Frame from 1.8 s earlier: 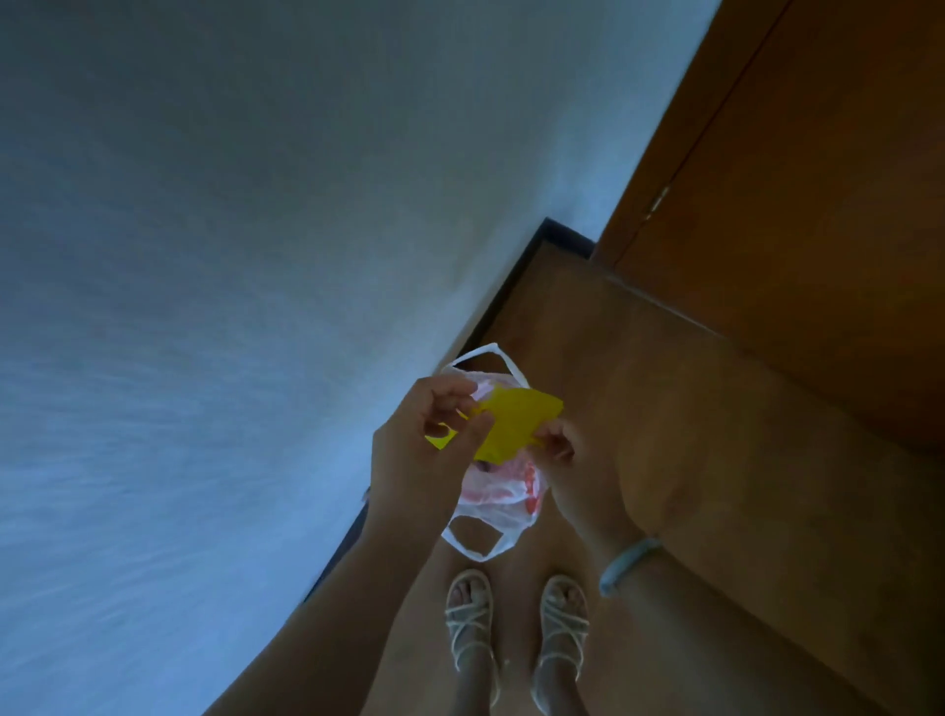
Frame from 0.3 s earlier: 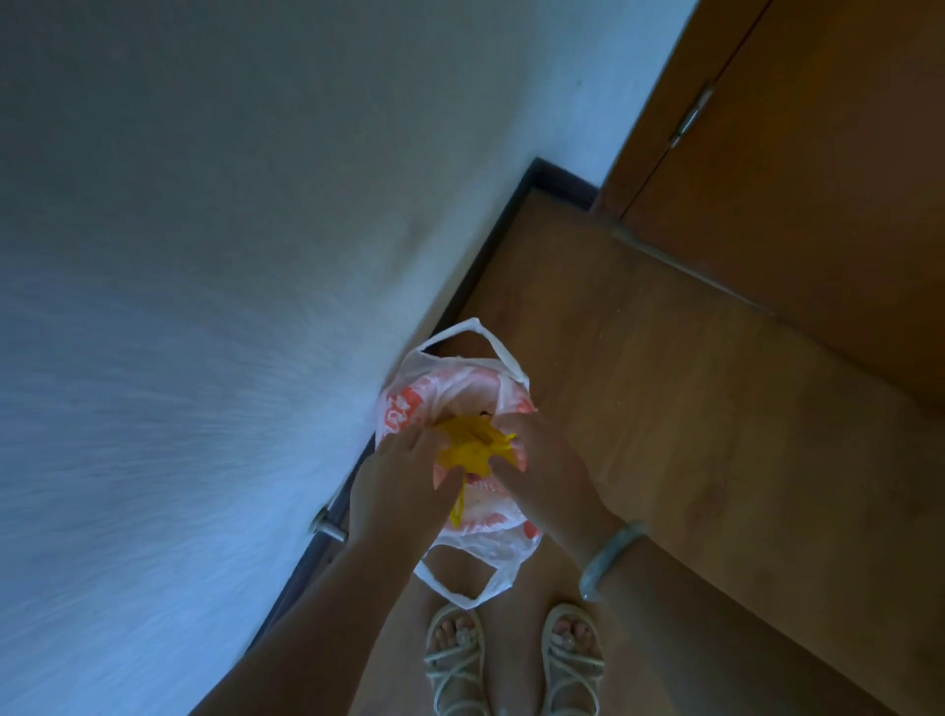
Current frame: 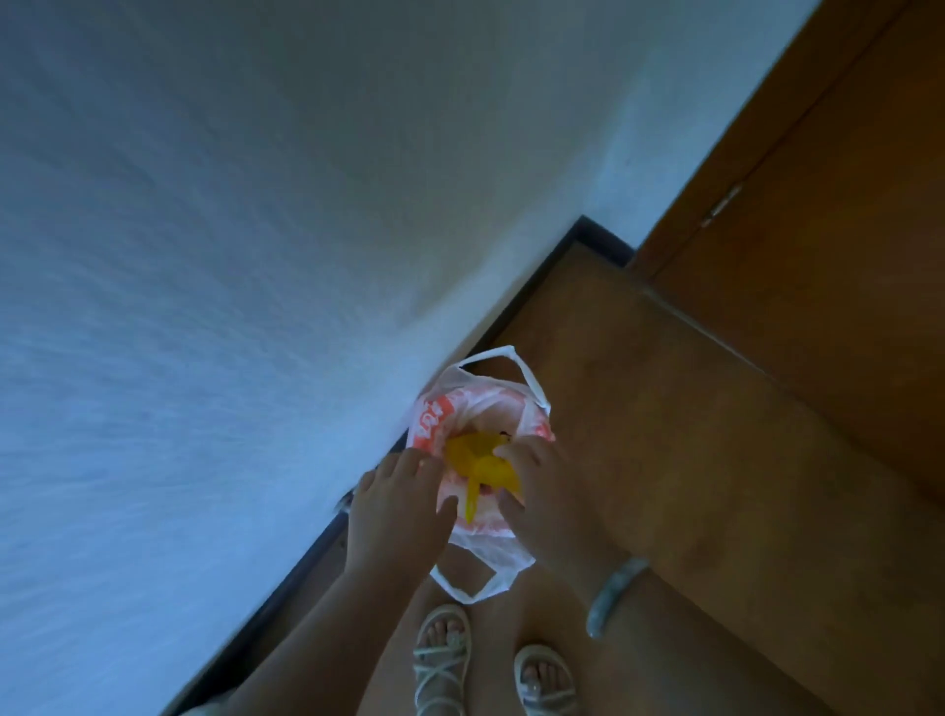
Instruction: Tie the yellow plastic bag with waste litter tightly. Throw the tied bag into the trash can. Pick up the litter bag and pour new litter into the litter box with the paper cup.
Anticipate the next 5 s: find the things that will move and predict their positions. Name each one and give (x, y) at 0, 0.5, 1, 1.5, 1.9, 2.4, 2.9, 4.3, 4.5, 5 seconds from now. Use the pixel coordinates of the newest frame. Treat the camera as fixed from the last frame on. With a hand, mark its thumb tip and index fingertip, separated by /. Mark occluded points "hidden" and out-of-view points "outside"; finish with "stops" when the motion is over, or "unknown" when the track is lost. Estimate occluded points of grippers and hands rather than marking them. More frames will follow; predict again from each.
left hand: (459, 485)/(444, 454) (346, 681)/(316, 651) outside outside outside outside outside unknown
right hand: (496, 490)/(492, 452) (424, 623)/(386, 576) outside outside outside outside outside unknown

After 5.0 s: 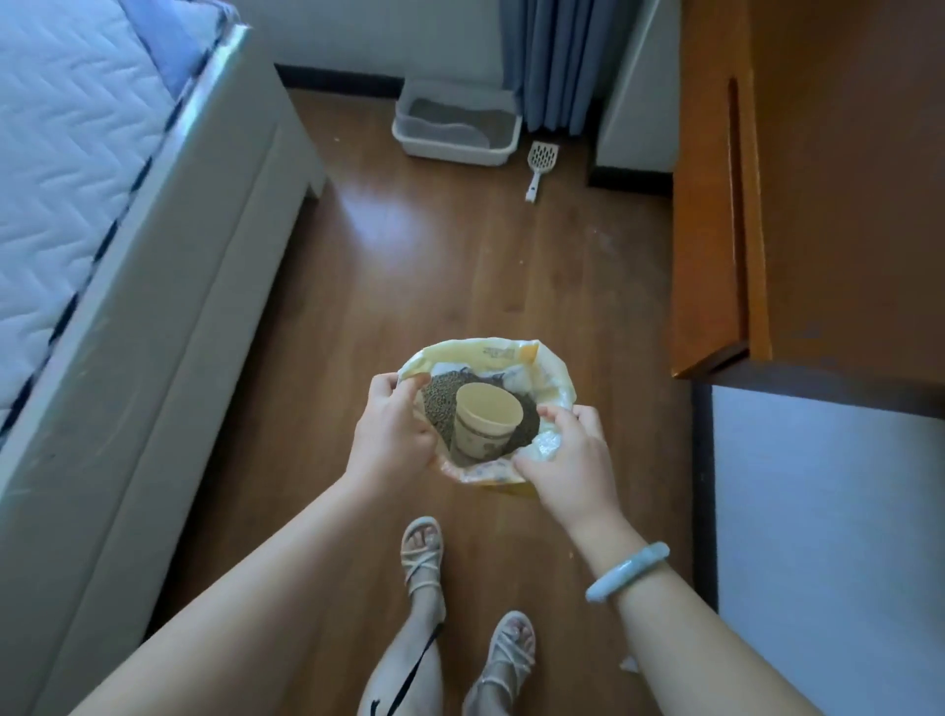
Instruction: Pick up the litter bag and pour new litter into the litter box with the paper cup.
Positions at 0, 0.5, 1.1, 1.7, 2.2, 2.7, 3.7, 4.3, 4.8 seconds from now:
white and yellow cat litter bag: (484, 412) (417, 197) (402, 17) (403, 8) (425, 110) (443, 138) stops
paper cup: (486, 419) (420, 214) (406, 38) (405, 22) (427, 118) (446, 145) (451, 160) (446, 155) (447, 165)
left hand: (420, 431)/(426, 373) (357, 213)/(364, 166) (354, 36)/(358, 6) (367, 10)/outside (401, 114)/(406, 100) (424, 144)/(425, 131) (430, 147)/(431, 136) stops
right hand: (520, 453)/(536, 405) (450, 219)/(473, 191) (431, 33)/(443, 15) (424, 27)/(437, 17) (438, 122)/(450, 113) (457, 149)/(466, 141) (439, 152)/(464, 154) (441, 157)/(452, 143) (450, 158)/(449, 150)

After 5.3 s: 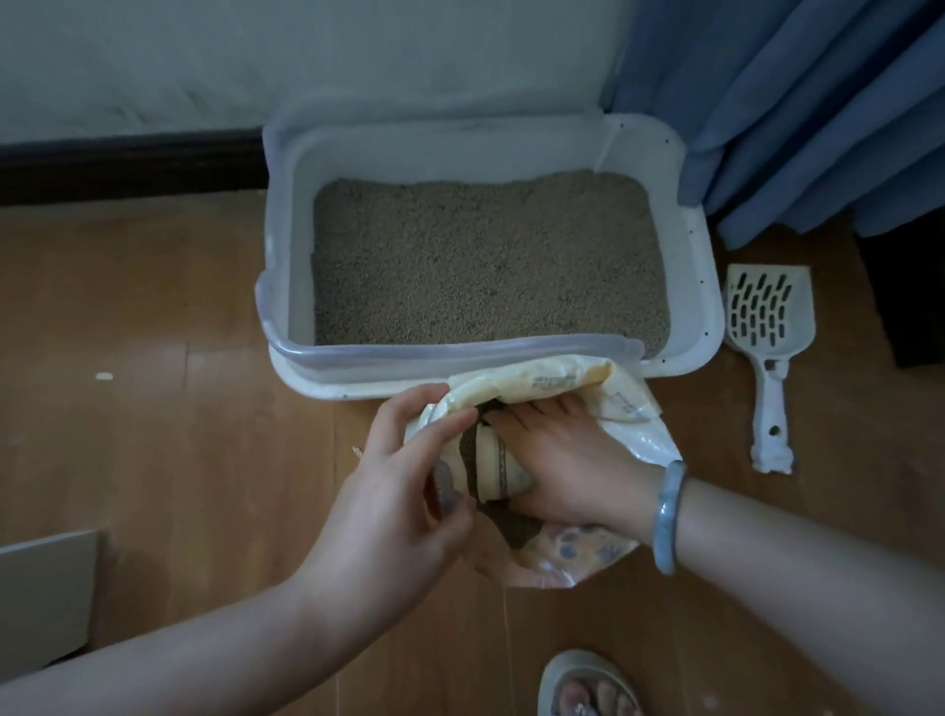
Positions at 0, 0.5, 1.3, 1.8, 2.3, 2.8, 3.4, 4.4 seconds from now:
white and yellow cat litter bag: (539, 469) (550, 476) (549, 492) (561, 487) (557, 480) stops
paper cup: (505, 464) (499, 464) (554, 437) (563, 289) (524, 245) (537, 264) (566, 258) (501, 459)
left hand: (462, 501)/(478, 416) (465, 509)/(481, 413) (494, 497)/(491, 397) (494, 492)/(492, 400) (493, 469)/(485, 392) (486, 461)/(482, 387) (486, 465)/(482, 390) (462, 466)/(479, 389)
right hand: (508, 500)/(482, 412) (515, 510)/(477, 424) (551, 509)/(540, 385) (549, 374)/(555, 236) (534, 282)/(522, 197) (573, 250)/(525, 219) (555, 332)/(563, 206) (531, 484)/(515, 444)

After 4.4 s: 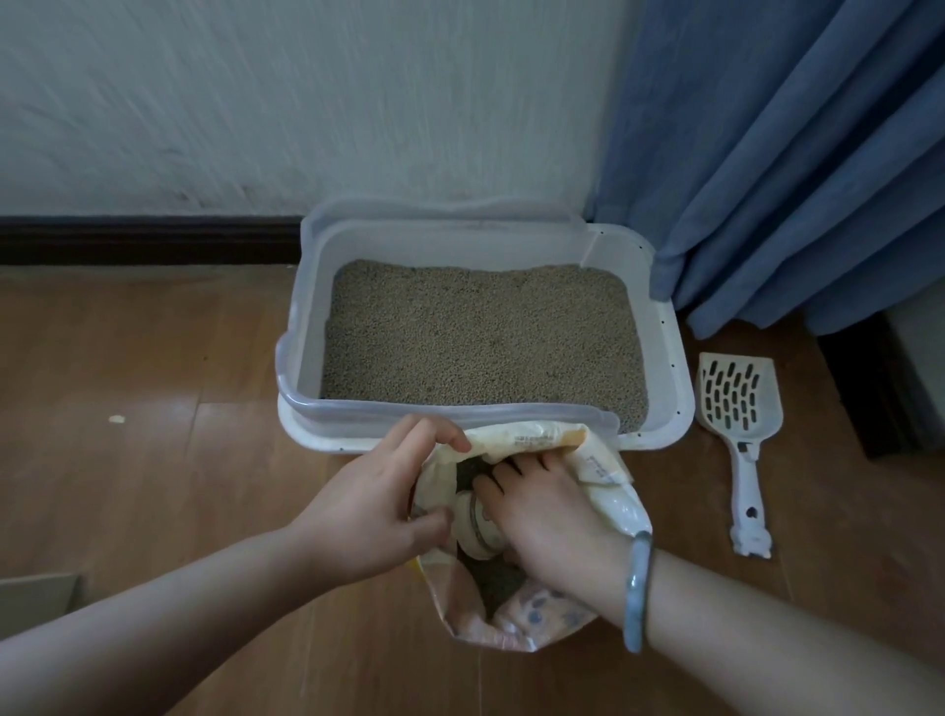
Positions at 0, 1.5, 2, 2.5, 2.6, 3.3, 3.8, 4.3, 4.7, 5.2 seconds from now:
paper cup: (484, 524) (540, 488) (523, 357) (423, 357) (416, 346) (527, 329) (445, 341) (504, 332) (564, 391) (489, 515)
left hand: (444, 520)/(465, 447) (479, 503)/(477, 448) (467, 522)/(473, 451) (458, 520)/(470, 451) (458, 522)/(470, 450) (458, 516)/(467, 444) (460, 512)/(466, 444) (459, 511)/(467, 444) (457, 512)/(466, 443) (439, 514)/(463, 444)
right hand: (513, 552)/(499, 509) (547, 553)/(530, 443) (524, 424)/(511, 319) (435, 355)/(393, 325) (427, 342)/(389, 311) (523, 367)/(529, 290) (475, 334)/(438, 312) (494, 369)/(500, 282) (555, 456)/(561, 342) (504, 562)/(502, 483)

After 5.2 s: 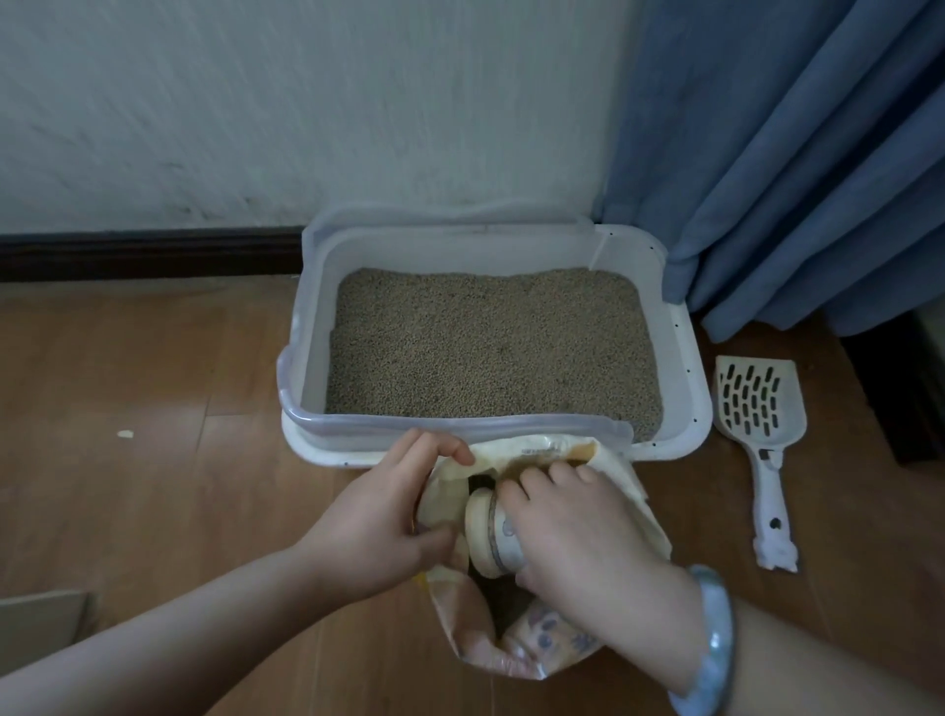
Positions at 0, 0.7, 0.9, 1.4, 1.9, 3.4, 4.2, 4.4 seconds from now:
paper cup: (499, 531) (507, 554) (511, 553) (521, 540) (550, 480) (478, 360) (555, 353) (565, 445)
right hand: (515, 580)/(511, 497) (506, 585)/(471, 517) (523, 590)/(488, 511) (539, 582)/(518, 500) (576, 549)/(538, 437) (517, 365)/(453, 331) (551, 412)/(550, 308) (583, 523)/(558, 392)

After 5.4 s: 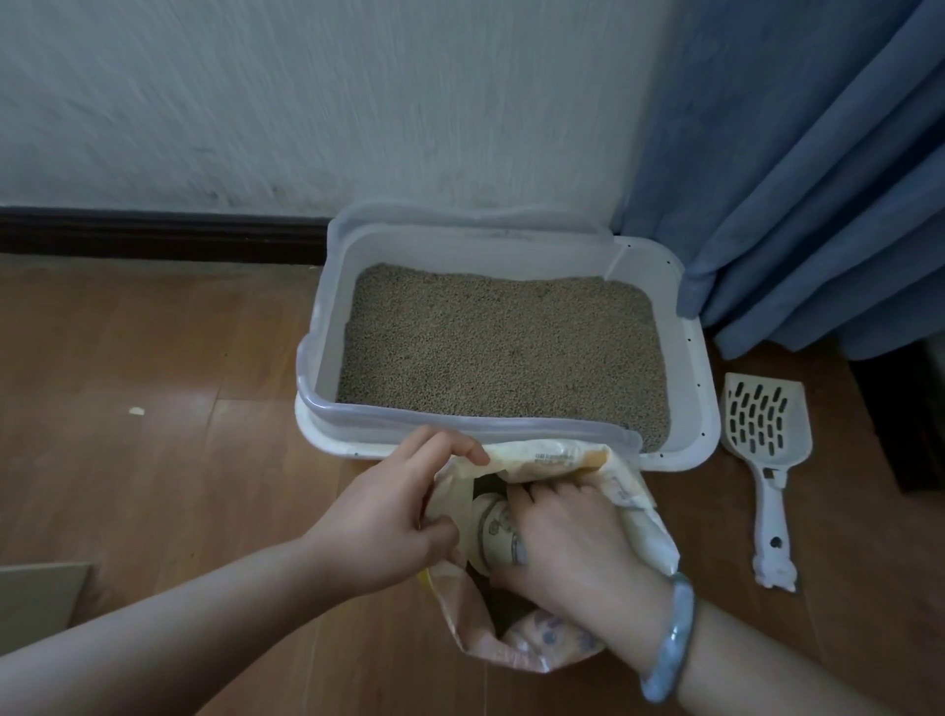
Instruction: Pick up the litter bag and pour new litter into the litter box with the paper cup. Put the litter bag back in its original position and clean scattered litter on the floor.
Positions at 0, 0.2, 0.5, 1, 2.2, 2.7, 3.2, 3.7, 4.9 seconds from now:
white and yellow cat litter bag: (546, 554) (543, 556) (541, 555) (519, 564) (195, 308) (220, 305) (204, 290) stops
paper cup: (502, 534) (513, 536) (527, 542) (509, 551) (128, 309) (164, 302) (164, 302) (164, 302) hidden
left hand: (444, 530)/(484, 459) (444, 531)/(482, 457) (455, 531)/(484, 461) (403, 545)/(451, 480) outside (103, 297)/(55, 237) (244, 318)/(219, 285) (348, 504)/(330, 467) (466, 597)/(460, 554)
right hand: (483, 563)/(503, 475) (507, 566)/(494, 482) (598, 548)/(580, 504) (574, 583)/(570, 504) (177, 289)/(156, 216) (198, 267)/(207, 212) (274, 297)/(269, 255) (462, 519)/(442, 472) (580, 598)/(575, 584)

